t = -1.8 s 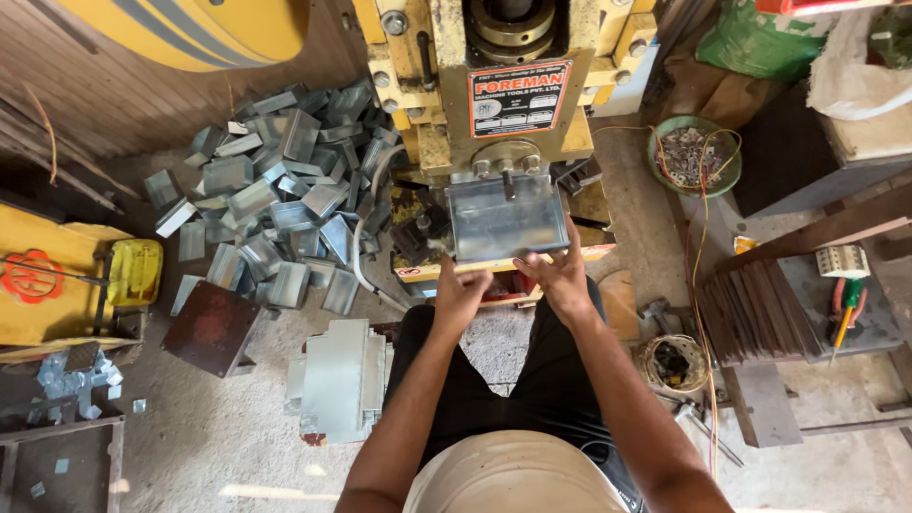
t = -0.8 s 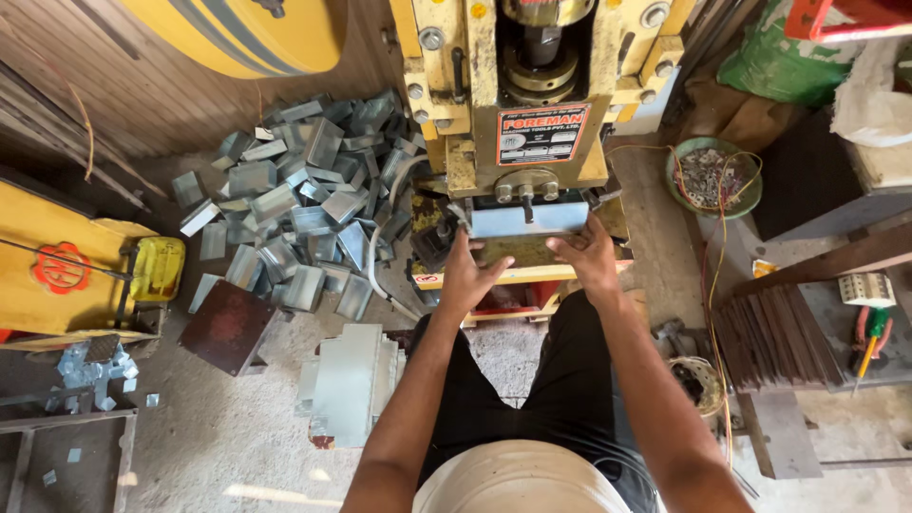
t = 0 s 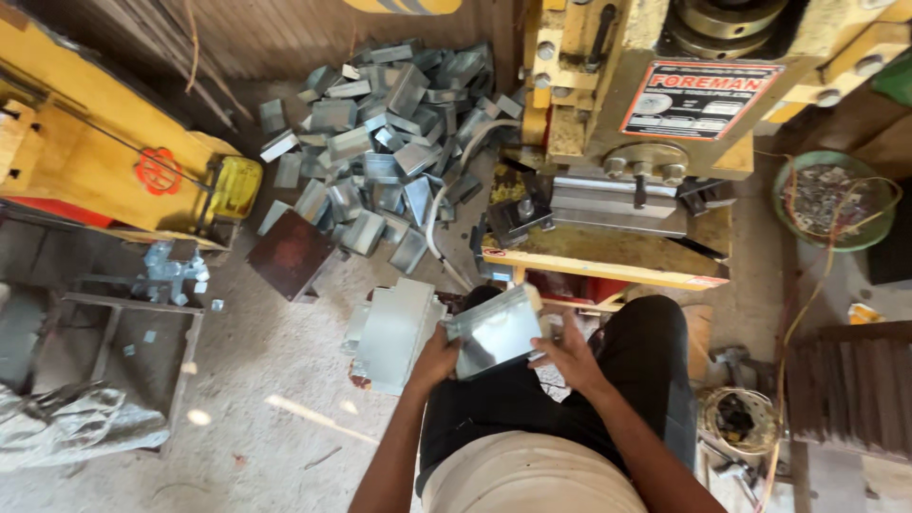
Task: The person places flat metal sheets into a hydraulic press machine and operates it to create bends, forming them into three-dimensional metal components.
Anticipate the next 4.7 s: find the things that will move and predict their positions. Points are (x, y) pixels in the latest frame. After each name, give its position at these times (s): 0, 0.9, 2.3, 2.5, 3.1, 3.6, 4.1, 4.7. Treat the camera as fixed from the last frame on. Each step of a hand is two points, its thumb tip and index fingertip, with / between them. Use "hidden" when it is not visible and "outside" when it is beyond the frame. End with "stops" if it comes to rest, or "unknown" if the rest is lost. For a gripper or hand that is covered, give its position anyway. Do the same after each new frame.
notched galvanized metal sheet: (395, 335) (389, 328) (370, 351) (364, 329) (520, 247) (548, 244) (569, 270) (588, 257)
left hand: (458, 338)/(448, 328) (396, 357)/(350, 359) (338, 388)/(318, 406) (332, 341)/(305, 339) (540, 328)/(528, 335) (587, 349)/(581, 346) (513, 303)/(482, 278) (647, 266)/(630, 225)
right hand: (533, 338)/(541, 310) (604, 327)/(592, 324) (574, 327)/(564, 324) (571, 330)/(561, 329) (620, 314)/(569, 307) (607, 288)/(597, 285) (627, 305)/(617, 300) (629, 305)/(623, 303)

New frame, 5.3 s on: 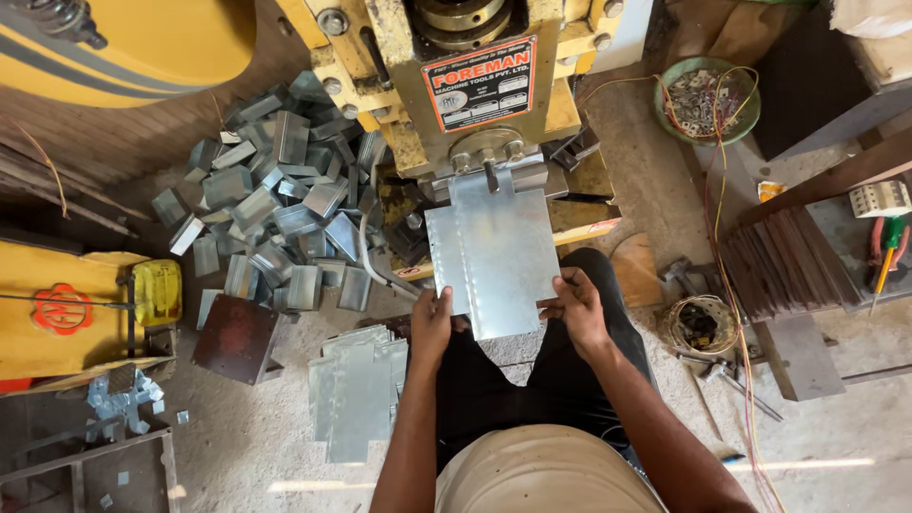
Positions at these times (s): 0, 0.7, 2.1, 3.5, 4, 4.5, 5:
notched galvanized metal sheet: (494, 254) (507, 236) (505, 251) (517, 196) (542, 208) (504, 216) (507, 213)
left hand: (449, 286)/(449, 298) (460, 265)/(452, 261) (503, 290)/(499, 271) (426, 263)/(466, 270) (472, 266)/(487, 261) (466, 266)/(464, 266) (489, 295)/(502, 293)
right hand: (556, 277)/(550, 278) (573, 240)/(566, 225) (606, 291)/(592, 295) (612, 210)/(571, 223) (563, 239)/(558, 237) (519, 256)/(509, 266) (519, 256)/(515, 255)

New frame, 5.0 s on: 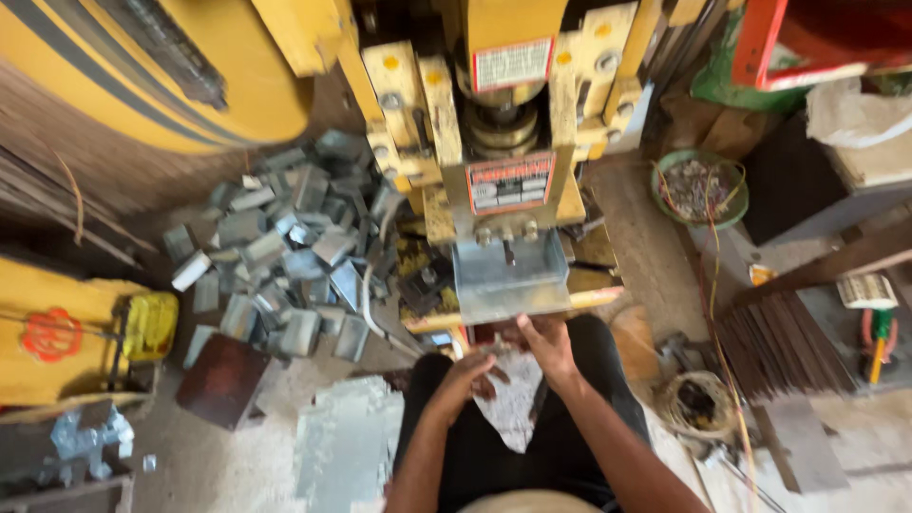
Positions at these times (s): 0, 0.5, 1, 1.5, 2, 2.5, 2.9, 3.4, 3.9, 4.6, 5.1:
notched galvanized metal sheet: (510, 276) (508, 260) (532, 335) (511, 285) (507, 261) (505, 253) (515, 267) (479, 360) (334, 381) hidden hidden
notched galvanized metal sheet: (343, 449) (343, 449) (343, 449) (343, 449) (343, 449) (343, 449) (343, 449) (343, 449) (343, 449) (324, 453) (328, 451)
left hand: (490, 354)/(502, 353) (515, 280)/(527, 302) (454, 312)/(491, 318) (491, 332)/(468, 306) (476, 302)/(460, 291) (467, 288)/(438, 269) (483, 321)/(448, 276) (444, 377)/(431, 364) (320, 423)/(303, 422) (329, 476)/(273, 508) (303, 477)/(272, 505)
right hand: (520, 318)/(516, 317) (575, 323)/(546, 335) (572, 310)/(560, 298) (540, 320)/(565, 279) (546, 289)/(562, 268) (542, 277)/(565, 252) (567, 288)/(567, 274) (539, 366)/(544, 336) (496, 395)/(489, 394) (488, 397)/(484, 398) (487, 402)/(484, 402)

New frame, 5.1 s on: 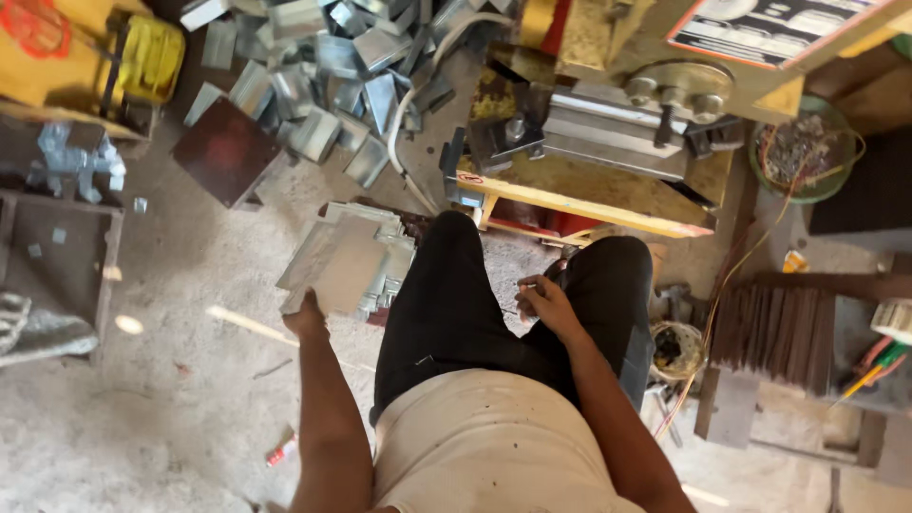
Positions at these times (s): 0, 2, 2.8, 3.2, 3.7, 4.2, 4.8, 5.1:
notched galvanized metal sheet: (336, 264) (559, 202) (613, 225) (609, 217) (623, 235) (652, 244) (607, 219) (613, 214)
left hand: (308, 280)/(270, 293) (518, 188)/(507, 169) (566, 291)/(559, 255) (556, 235)/(551, 220) (532, 229)/(533, 234) (581, 303)/(559, 240) (559, 221)/(536, 200) (551, 246)/(551, 212)
right hand: (521, 281)/(515, 279) (564, 247)/(552, 244) (652, 297)/(631, 283) (633, 305)/(648, 265) (670, 316)/(686, 281) (676, 326)/(684, 310) (682, 282)/(676, 260) (677, 267)/(655, 266)

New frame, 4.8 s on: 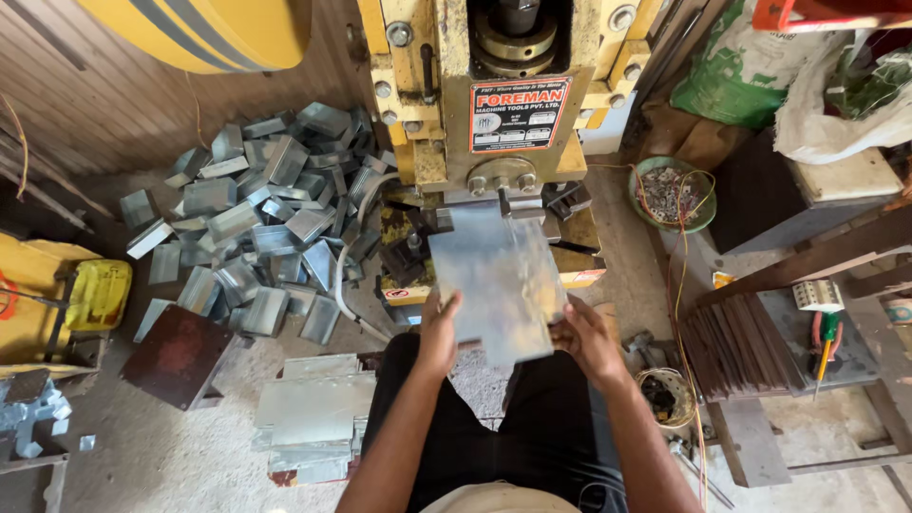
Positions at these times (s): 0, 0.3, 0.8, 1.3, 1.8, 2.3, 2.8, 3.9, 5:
notched galvanized metal sheet: (497, 282) (499, 276) (501, 267) (517, 235) (534, 256) (520, 276) (502, 255) (516, 251) (502, 252)
left hand: (456, 293)/(442, 287) (454, 313)/(450, 290) (448, 293)/(452, 292) (416, 279)/(460, 301) (452, 299)/(488, 299) (484, 291)/(463, 273) (462, 299)/(458, 296) (460, 291)/(485, 293) (469, 285)/(470, 277)
right hand: (567, 308)/(561, 295) (566, 301)/(552, 306) (565, 290)/(559, 274) (605, 273)/(570, 261) (570, 292)/(563, 276) (622, 295)/(601, 293) (593, 279)/(551, 283) (560, 262)/(552, 261) (525, 289)/(513, 293)

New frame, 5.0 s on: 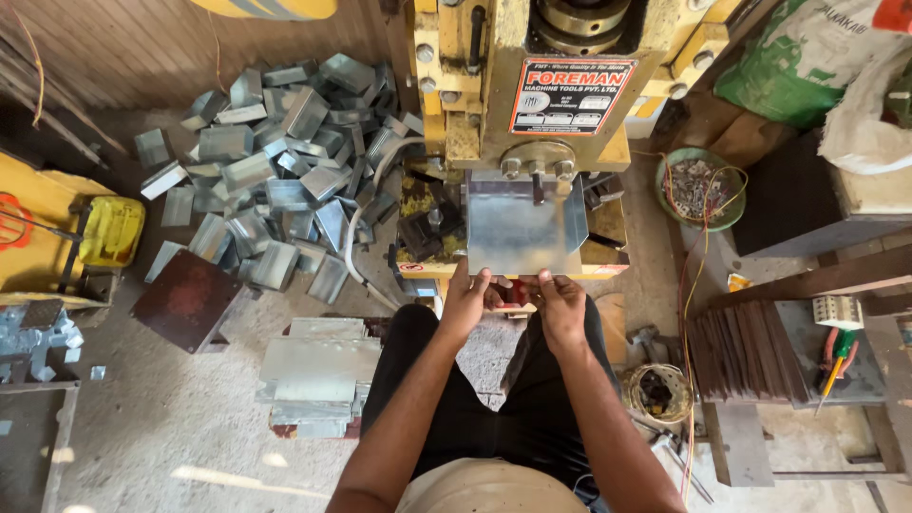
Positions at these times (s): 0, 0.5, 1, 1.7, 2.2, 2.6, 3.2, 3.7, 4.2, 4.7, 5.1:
notched galvanized metal sheet: (524, 228) (526, 218) (530, 210) (526, 210) (521, 201) (526, 195) (476, 279) (279, 171) (282, 116) stops
notched galvanized metal sheet: (318, 369) (318, 369) (318, 369) (318, 369) (318, 369) (318, 369) (318, 369) (318, 369) (318, 369) (295, 364) (277, 367)
left hand: (487, 260)/(487, 251) (523, 300)/(523, 300) (539, 240)/(548, 260) (490, 255)/(481, 238) (476, 232)/(458, 225) (502, 233)/(458, 198) (429, 307)/(420, 302) (263, 268)/(263, 246) (368, 354)/(333, 328) (373, 347)/(372, 330) (305, 383)/(266, 391)
right hand: (543, 269)/(530, 272) (548, 266)/(538, 266) (602, 269)/(565, 273) (550, 254)/(585, 210) (551, 234)/(579, 207) (551, 228)/(577, 197) (529, 284)/(543, 259) (457, 352)/(445, 347) (481, 333)/(473, 333) (484, 345)/(476, 343) (479, 335)/(470, 335)

